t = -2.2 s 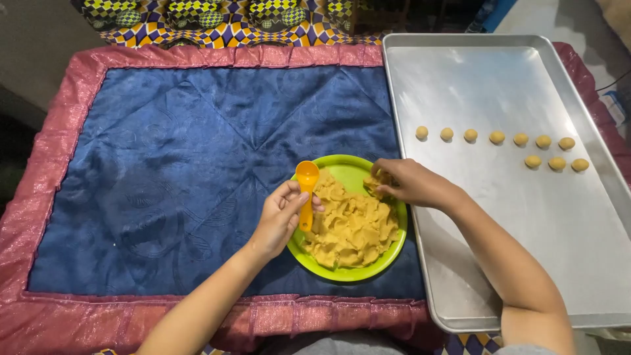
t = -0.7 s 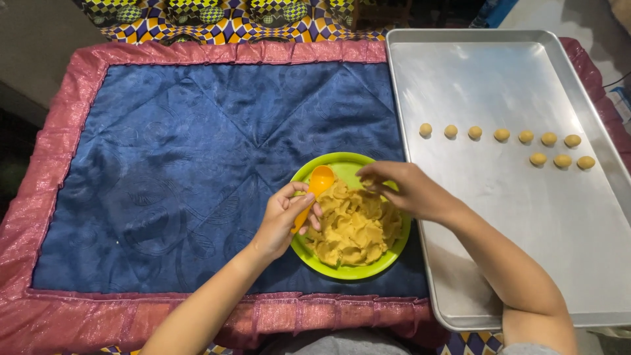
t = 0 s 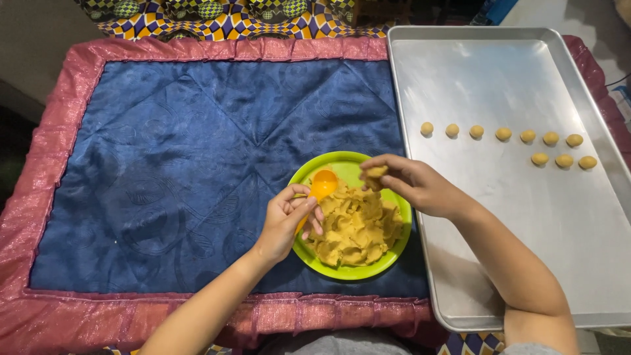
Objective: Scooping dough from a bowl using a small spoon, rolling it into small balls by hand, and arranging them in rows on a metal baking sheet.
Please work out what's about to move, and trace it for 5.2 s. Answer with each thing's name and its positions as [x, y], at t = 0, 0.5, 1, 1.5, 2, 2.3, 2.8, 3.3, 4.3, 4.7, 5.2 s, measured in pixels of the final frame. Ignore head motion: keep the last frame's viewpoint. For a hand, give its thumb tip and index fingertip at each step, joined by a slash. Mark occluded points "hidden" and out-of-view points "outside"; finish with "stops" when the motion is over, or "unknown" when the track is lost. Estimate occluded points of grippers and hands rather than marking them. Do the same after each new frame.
orange measuring spoon: [317, 196] [317, 197] [318, 198] [318, 198] [318, 198] [317, 197] [322, 202] [328, 213] [333, 219] [332, 218] [336, 222]
small piece of yellow dough: [376, 174] [379, 174] [387, 180] [385, 181] [375, 181] [375, 180] [370, 185] [363, 192] [351, 204] stops
left hand: [313, 199]/[313, 195] [314, 200]/[314, 196] [315, 202]/[315, 197] [315, 202]/[315, 197] [315, 202]/[315, 197] [314, 201]/[315, 196] [321, 204]/[320, 200] [331, 217]/[331, 210] [335, 224]/[335, 218] [334, 224]/[335, 217] [338, 228]/[339, 221]
right hand: [381, 182]/[359, 167] [382, 178]/[367, 167] [373, 190]/[371, 182] [388, 182]/[365, 174] [377, 195]/[358, 157] [375, 188]/[362, 166] [372, 196]/[350, 166] [339, 211]/[332, 194] [342, 212]/[330, 205] [339, 215]/[329, 198] [344, 212]/[333, 211]

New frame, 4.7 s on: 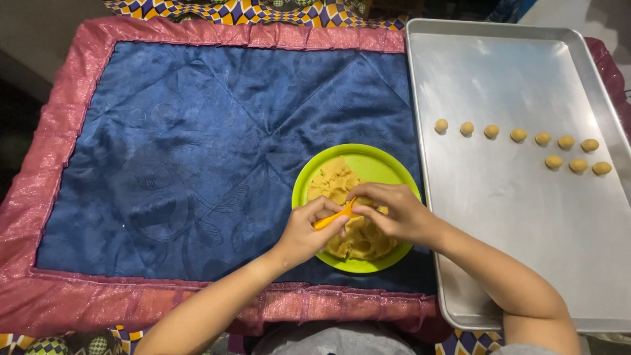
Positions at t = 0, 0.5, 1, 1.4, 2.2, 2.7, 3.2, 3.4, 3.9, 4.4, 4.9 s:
orange measuring spoon: [343, 213] [349, 218] [345, 214] [344, 214] [346, 217] [343, 218] [336, 203] [351, 221] stops
small piece of yellow dough: [364, 202] [364, 205] [363, 203] [361, 204] [364, 207] [376, 196] [389, 183] [394, 178] [397, 174] [388, 176] [397, 182]
left hand: [345, 220]/[346, 212] [349, 224]/[349, 217] [345, 220]/[347, 213] [342, 218]/[344, 211] [347, 223]/[348, 215] [346, 220]/[348, 213] [340, 207]/[339, 203] [353, 216]/[339, 194] [328, 194]/[328, 183] [328, 195]/[332, 187] [328, 195]/[333, 189]
right hand: [352, 211]/[342, 193] [357, 208]/[345, 206] [357, 213]/[345, 190] [370, 209]/[349, 186] [367, 214]/[347, 196] [358, 208]/[351, 195] [379, 186]/[365, 167] [391, 181]/[379, 171] [385, 189]/[378, 159] [390, 190]/[369, 164] [393, 184]/[379, 176]

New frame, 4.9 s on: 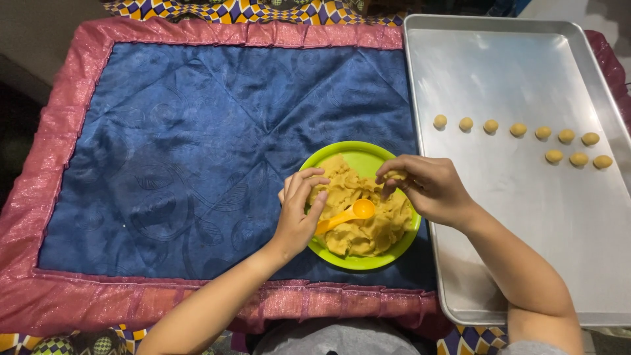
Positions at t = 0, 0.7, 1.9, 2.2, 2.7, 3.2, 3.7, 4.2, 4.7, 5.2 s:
small piece of yellow dough: [392, 177] [389, 171] [378, 170] hidden hidden hidden hidden hidden hidden hidden
left hand: [324, 191]/[329, 185] [323, 191]/[330, 185] [369, 119]/[393, 113] [389, 135]/[410, 120] [389, 139]/[432, 126] [394, 144]/[436, 128] [404, 179]/[416, 154] [390, 157]/[432, 148] [378, 155]/[420, 135] [402, 157]/[454, 164]
right hand: [389, 178]/[374, 170] [390, 172]/[376, 161] [365, 223]/[389, 164] [340, 248]/[324, 183] [351, 274]/[315, 201] [367, 236]/[331, 172] [383, 218]/[359, 154] [370, 251]/[337, 181] [359, 283]/[309, 220] [354, 297]/[304, 234]

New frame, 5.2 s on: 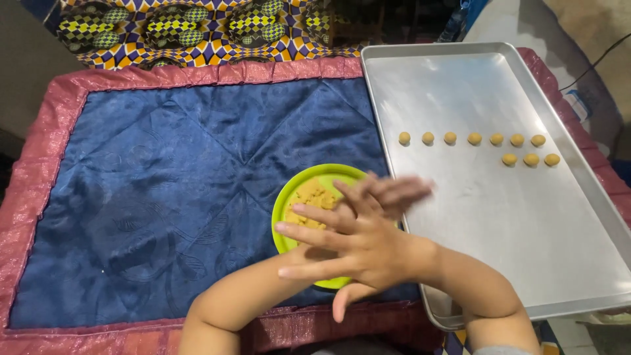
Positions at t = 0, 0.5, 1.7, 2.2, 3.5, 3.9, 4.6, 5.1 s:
left hand: [369, 177]/[417, 179] [371, 175]/[418, 177] [363, 173]/[409, 169] [364, 168]/[406, 166] [364, 183]/[387, 168] [356, 170]/[396, 163] [349, 166]/[393, 157] [372, 179]/[414, 178]
right hand: [336, 316]/[283, 260] [344, 297]/[296, 238] [338, 301]/[293, 235] [329, 306]/[288, 257] [341, 273]/[303, 210] [346, 265]/[309, 198] [344, 312]/[289, 253] [336, 290]/[296, 241]

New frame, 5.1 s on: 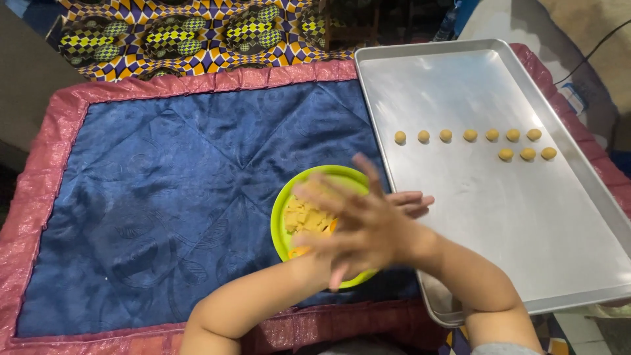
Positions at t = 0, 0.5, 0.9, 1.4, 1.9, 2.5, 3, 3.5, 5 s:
left hand: [367, 179]/[409, 176] [342, 166]/[383, 151] [360, 181]/[390, 163] [369, 189]/[414, 184] [356, 171]/[380, 173] [360, 181]/[381, 148] [372, 199]/[383, 177] [371, 199]/[386, 173] [374, 208]/[385, 181]
right hand: [332, 290]/[291, 243] [338, 273]/[298, 218] [339, 311]/[286, 264] [337, 288]/[295, 231] [337, 233]/[323, 176] [350, 189]/[356, 169] [361, 192]/[364, 182] [365, 195]/[365, 194] [364, 192]/[356, 200]

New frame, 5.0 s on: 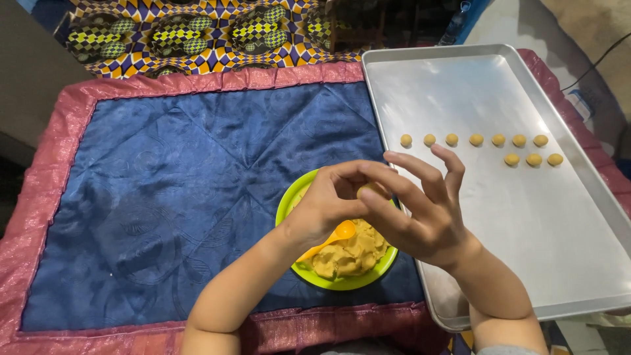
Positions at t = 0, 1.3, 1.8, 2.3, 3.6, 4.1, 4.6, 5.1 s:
left hand: [382, 207]/[394, 181] [379, 202]/[388, 165] [380, 201]/[396, 167] [382, 209]/[390, 172] [380, 204]/[386, 167] [381, 201]/[394, 158] [376, 195]/[393, 161] [377, 197]/[392, 164]
right hand: [373, 191]/[366, 198] [379, 192]/[371, 199] [379, 191]/[379, 196] [377, 184]/[370, 198] stops

